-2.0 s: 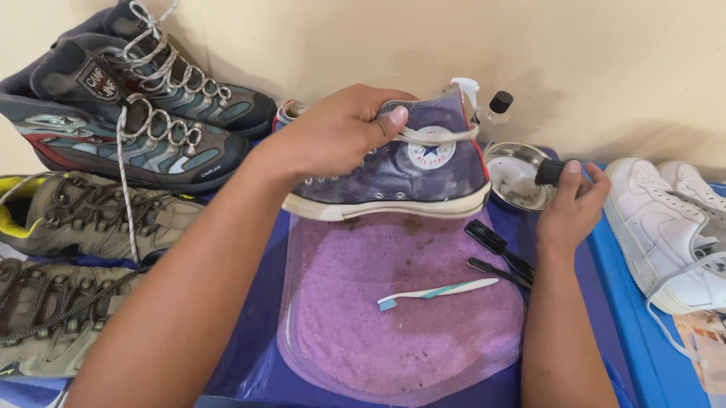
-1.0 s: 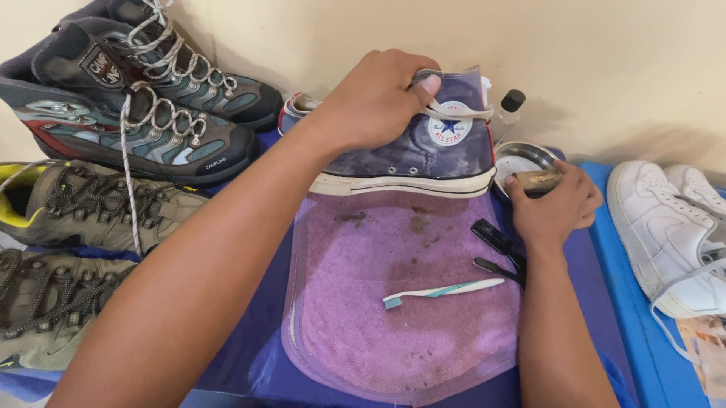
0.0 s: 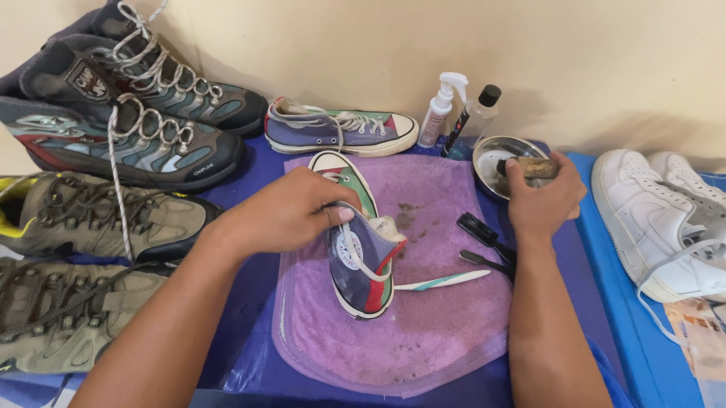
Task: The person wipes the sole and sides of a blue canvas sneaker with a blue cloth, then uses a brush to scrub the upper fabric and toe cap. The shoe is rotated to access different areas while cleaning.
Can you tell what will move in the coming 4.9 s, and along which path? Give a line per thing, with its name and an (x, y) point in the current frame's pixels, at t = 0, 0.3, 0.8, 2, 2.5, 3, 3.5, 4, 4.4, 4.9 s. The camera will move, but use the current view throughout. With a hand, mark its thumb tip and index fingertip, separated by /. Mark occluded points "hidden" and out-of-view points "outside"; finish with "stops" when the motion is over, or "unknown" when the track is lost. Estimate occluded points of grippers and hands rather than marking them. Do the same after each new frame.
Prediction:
multicolor high-top canvas sneaker: (355, 240) (347, 206) (338, 236) (347, 235) (360, 227) (352, 143) (361, 187) (354, 194) (348, 197) (348, 197)
wooden shoe brush with black bristles: (529, 168) (533, 166) (529, 168) (530, 163) (527, 161) (531, 163) (532, 163) (507, 167) (391, 235) (404, 198)
left hand: (352, 213)/(365, 217) (331, 151)/(347, 146) (328, 245)/(340, 247) (399, 226)/(363, 230) (395, 201)/(357, 204) (339, 41)/(317, 63) (388, 156)/(387, 179) (391, 183)/(379, 201) (391, 191)/(400, 200) (387, 190)/(387, 200)
right hand: (515, 162)/(556, 155) (520, 163)/(560, 156) (517, 163)/(555, 159) (524, 160)/(564, 149) (518, 163)/(559, 145) (524, 161)/(560, 151) (525, 163)/(562, 146) (506, 180)/(535, 141) (381, 271)/(408, 187) (385, 237)/(435, 148)

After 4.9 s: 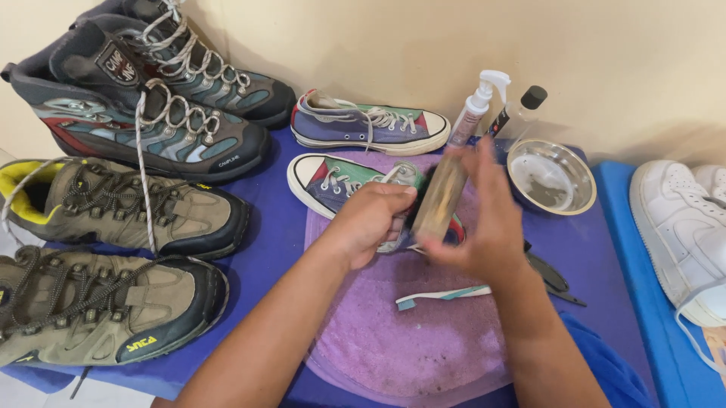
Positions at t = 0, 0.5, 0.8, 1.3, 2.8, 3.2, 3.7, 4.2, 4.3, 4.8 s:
wooden shoe brush with black bristles: (438, 201) (431, 204) (452, 185) (407, 249) (445, 190) (430, 196) (426, 237) (436, 226) (421, 247) (441, 199)
left hand: (416, 190)/(415, 201) (406, 188)/(418, 196) (408, 192)/(419, 199) (408, 192)/(418, 197) (406, 221)/(425, 203) (404, 236)/(437, 196) (407, 243)/(444, 210) (400, 241)/(438, 204) stops
right hand: (414, 240)/(477, 149) (404, 249)/(473, 157) (415, 238)/(493, 156) (395, 280)/(453, 194) (424, 236)/(489, 149) (414, 245)/(484, 147) (417, 272)/(477, 176) (416, 266)/(495, 159) (410, 277)/(484, 178) (413, 245)/(481, 160)

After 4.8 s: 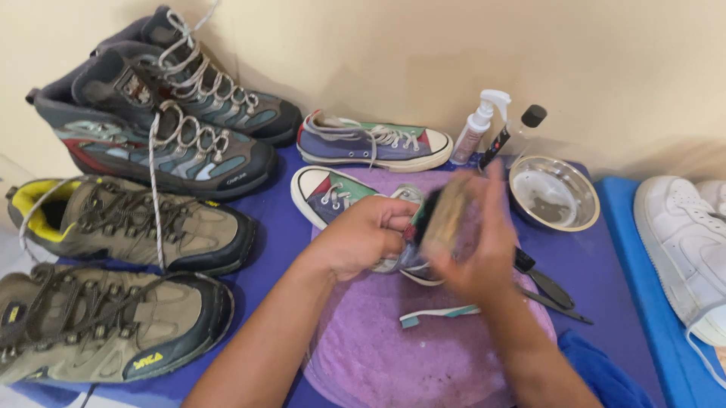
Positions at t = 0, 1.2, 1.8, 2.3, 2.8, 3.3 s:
wooden shoe brush with black bristles: (444, 218) (446, 212) (420, 262) (454, 209) (428, 243) (446, 204)
right hand: (416, 263)/(483, 180) (421, 249)/(486, 173) (407, 290)/(458, 205) (429, 252)/(492, 175) (419, 271)/(463, 189) (426, 234)/(477, 163)

